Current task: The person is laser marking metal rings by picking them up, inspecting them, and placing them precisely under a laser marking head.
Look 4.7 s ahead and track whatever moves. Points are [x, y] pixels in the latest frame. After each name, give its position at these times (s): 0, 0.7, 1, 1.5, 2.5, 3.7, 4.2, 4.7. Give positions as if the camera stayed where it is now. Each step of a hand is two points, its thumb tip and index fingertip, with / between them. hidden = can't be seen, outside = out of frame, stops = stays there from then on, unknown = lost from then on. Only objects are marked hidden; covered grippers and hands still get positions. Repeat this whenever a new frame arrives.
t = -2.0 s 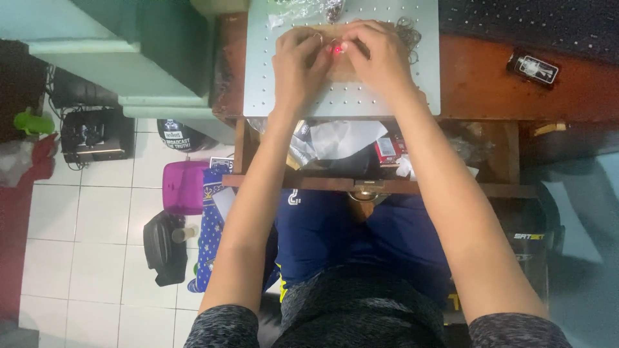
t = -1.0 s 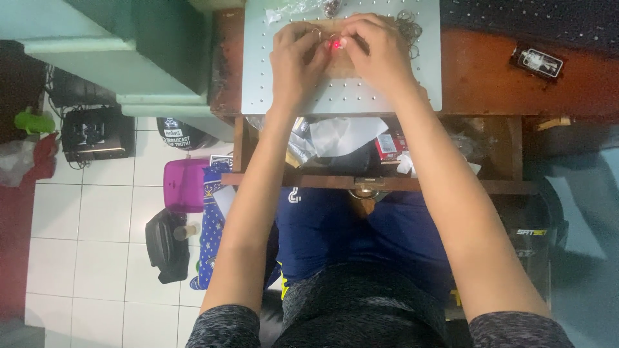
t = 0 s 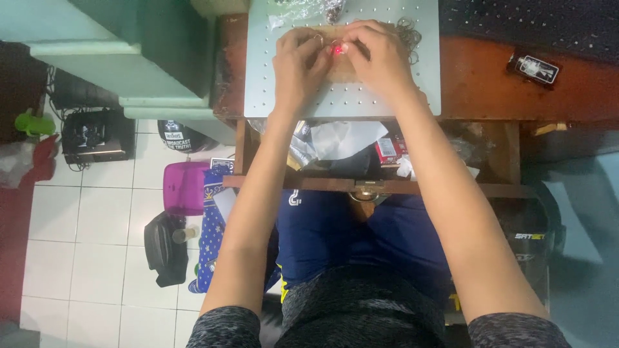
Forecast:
thin metal ring: [338, 49] [337, 47] [337, 49] [335, 52] [349, 184] [405, 39] hidden hidden
thin metal ring: hidden hidden hidden hidden [310, 174] [315, 133] [334, 144] [345, 145]
thin metal ring: hidden hidden hidden hidden [308, 175] hidden hidden [333, 147]
thin metal ring: hidden hidden hidden hidden [305, 176] hidden hidden [331, 147]
left hand: [325, 52]/[327, 56] [326, 49]/[327, 52] [328, 50]/[327, 54] [332, 50]/[333, 47] [341, 180]/[345, 179] [322, 141]/[346, 139] [335, 151]/[362, 153] [342, 159]/[355, 148]
right hand: [348, 44]/[345, 45] [348, 44]/[345, 47] [346, 47]/[343, 47] [341, 48]/[345, 43] [362, 185]/[363, 174] [411, 41]/[410, 37] [346, 158]/[334, 135] [344, 158]/[348, 132]

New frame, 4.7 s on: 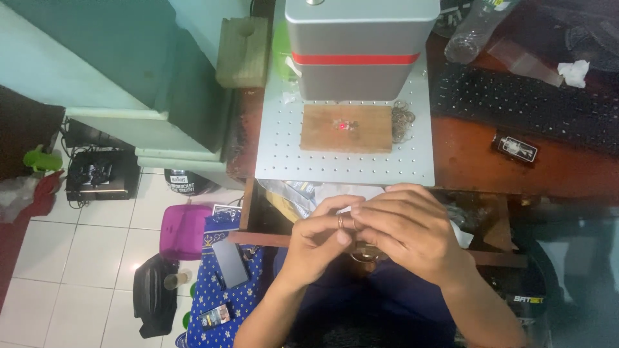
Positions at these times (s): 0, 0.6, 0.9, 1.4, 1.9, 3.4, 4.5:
thin metal ring: [352, 222] [361, 247] [361, 256] [364, 274] [368, 281] [361, 269] [368, 282]
thin metal ring: [341, 222] [336, 238] [333, 247] [330, 266] [335, 271] [341, 259] [334, 273]
thin metal ring: [339, 222] [333, 239] [329, 248] [326, 267] [331, 272] [338, 259] [331, 274]
left hand: [349, 235]/[361, 225] [355, 243]/[359, 238] [351, 256]/[356, 252] [351, 278]/[356, 269] [361, 276]/[358, 272] [364, 265]/[368, 260] [357, 285]/[361, 277]
right hand: [351, 234]/[356, 214] [359, 262]/[361, 237] [376, 263]/[373, 252] [379, 277]/[377, 264] [387, 288]/[383, 272] [375, 273]/[371, 264] [378, 280]/[373, 265]

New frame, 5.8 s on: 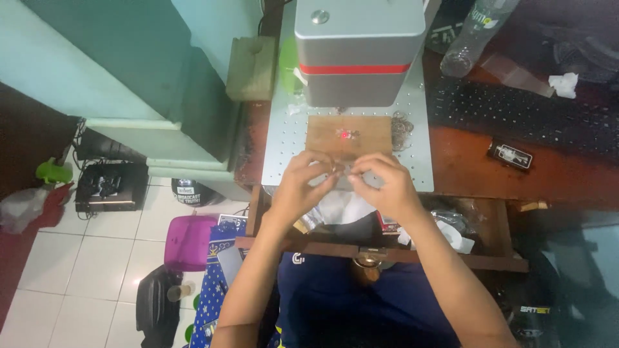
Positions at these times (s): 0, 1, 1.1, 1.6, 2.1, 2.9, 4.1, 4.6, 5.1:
thin metal ring: [343, 172] [345, 135] stops
left hand: [341, 176]/[338, 174] [330, 127]/[330, 126] [339, 128]/[337, 133] [337, 132]/[339, 128] [341, 133]/[341, 131] stops
right hand: [351, 177]/[352, 174] [359, 134]/[357, 130] [354, 134]/[353, 130] [347, 135]/[350, 133] [352, 133]/[351, 131] [461, 82]/[463, 77] [352, 136]/[352, 134] stops

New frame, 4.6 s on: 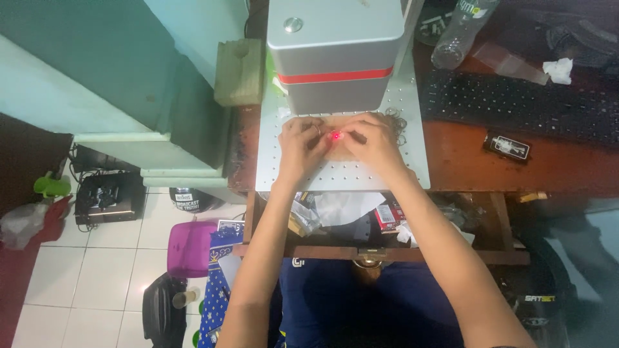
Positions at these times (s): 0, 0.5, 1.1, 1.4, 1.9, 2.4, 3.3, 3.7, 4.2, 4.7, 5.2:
thin metal ring: [336, 136] [335, 137] [337, 136] [337, 135] [392, 118] hidden hidden hidden hidden hidden hidden
thin metal ring: hidden hidden hidden hidden hidden hidden [348, 153] [340, 192] [347, 193] [343, 185] [340, 188]
left hand: [332, 137]/[331, 134] [331, 137]/[331, 134] [331, 137]/[331, 135] [330, 137]/[329, 135] [328, 126]/[328, 132] [328, 143]/[329, 148] [334, 159]/[329, 148] [337, 196]/[345, 195] [343, 193]/[338, 182] [335, 187]/[338, 188] [336, 191]/[341, 194]
right hand: [342, 136]/[343, 134] [342, 136]/[343, 134] [342, 136]/[342, 134] [342, 134]/[342, 132] [387, 113]/[392, 113] [327, 150]/[322, 132] [345, 165]/[345, 141] [336, 201]/[344, 193] [351, 198]/[358, 198] [347, 191]/[345, 183] [346, 192]/[340, 184]

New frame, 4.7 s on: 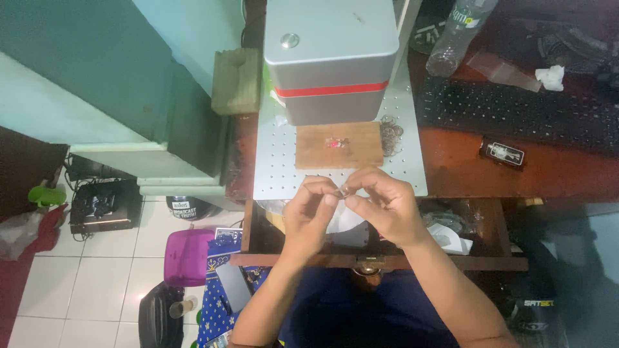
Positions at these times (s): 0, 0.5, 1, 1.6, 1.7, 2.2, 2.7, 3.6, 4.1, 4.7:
thin metal ring: [342, 192] [339, 196] [347, 219] [346, 249] [347, 249] [349, 246] [352, 245] [357, 244] [362, 254] [370, 292]
thin metal ring: hidden hidden hidden [300, 238] [301, 238] [304, 240] [299, 243] [304, 247] [303, 254] [297, 282]
left hand: [335, 195]/[337, 196] [336, 199]/[340, 202] [339, 217]/[335, 202] [340, 243]/[342, 243] [340, 242]/[344, 241] [343, 242]/[348, 236] [344, 246]/[341, 240] [349, 250]/[350, 242] [349, 258]/[351, 249] [355, 291]/[354, 278]
right hand: [347, 199]/[344, 191] [346, 200]/[339, 192] [345, 227]/[346, 225] [358, 250]/[355, 242] [356, 249]/[355, 243] [360, 248]/[357, 240] [364, 244]/[359, 233] [357, 245]/[352, 235] [356, 250]/[357, 246] [384, 292]/[382, 283]

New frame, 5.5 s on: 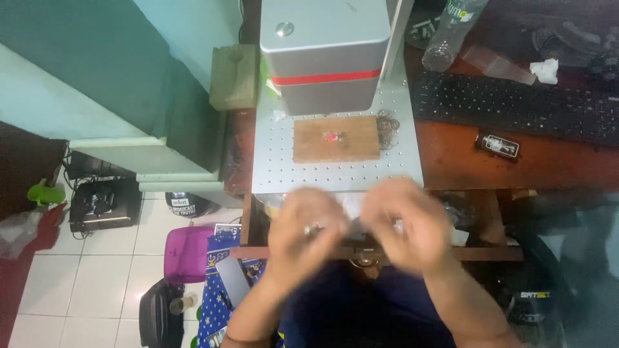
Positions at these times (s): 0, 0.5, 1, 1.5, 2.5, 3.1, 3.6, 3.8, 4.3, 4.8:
thin metal ring: [355, 228] [331, 136] [330, 136] [328, 138] [331, 137] [331, 137] [331, 137] [331, 137] [331, 138] [335, 177]
left hand: [343, 223]/[340, 222] [324, 135]/[325, 134] [326, 137]/[327, 135] [325, 137]/[326, 134] [326, 139]/[325, 137] [326, 139]/[325, 136] [326, 140]/[326, 136] [326, 141]/[326, 136] [326, 141]/[326, 137] [330, 175]/[330, 171]
right hand: [360, 213]/[358, 221] [337, 132]/[340, 129] [334, 131]/[336, 128] [334, 138]/[334, 134] [336, 135]/[335, 131] [337, 135]/[336, 131] [337, 135]/[336, 132] [338, 135]/[336, 131] [338, 135]/[336, 131] [339, 180]/[339, 169]

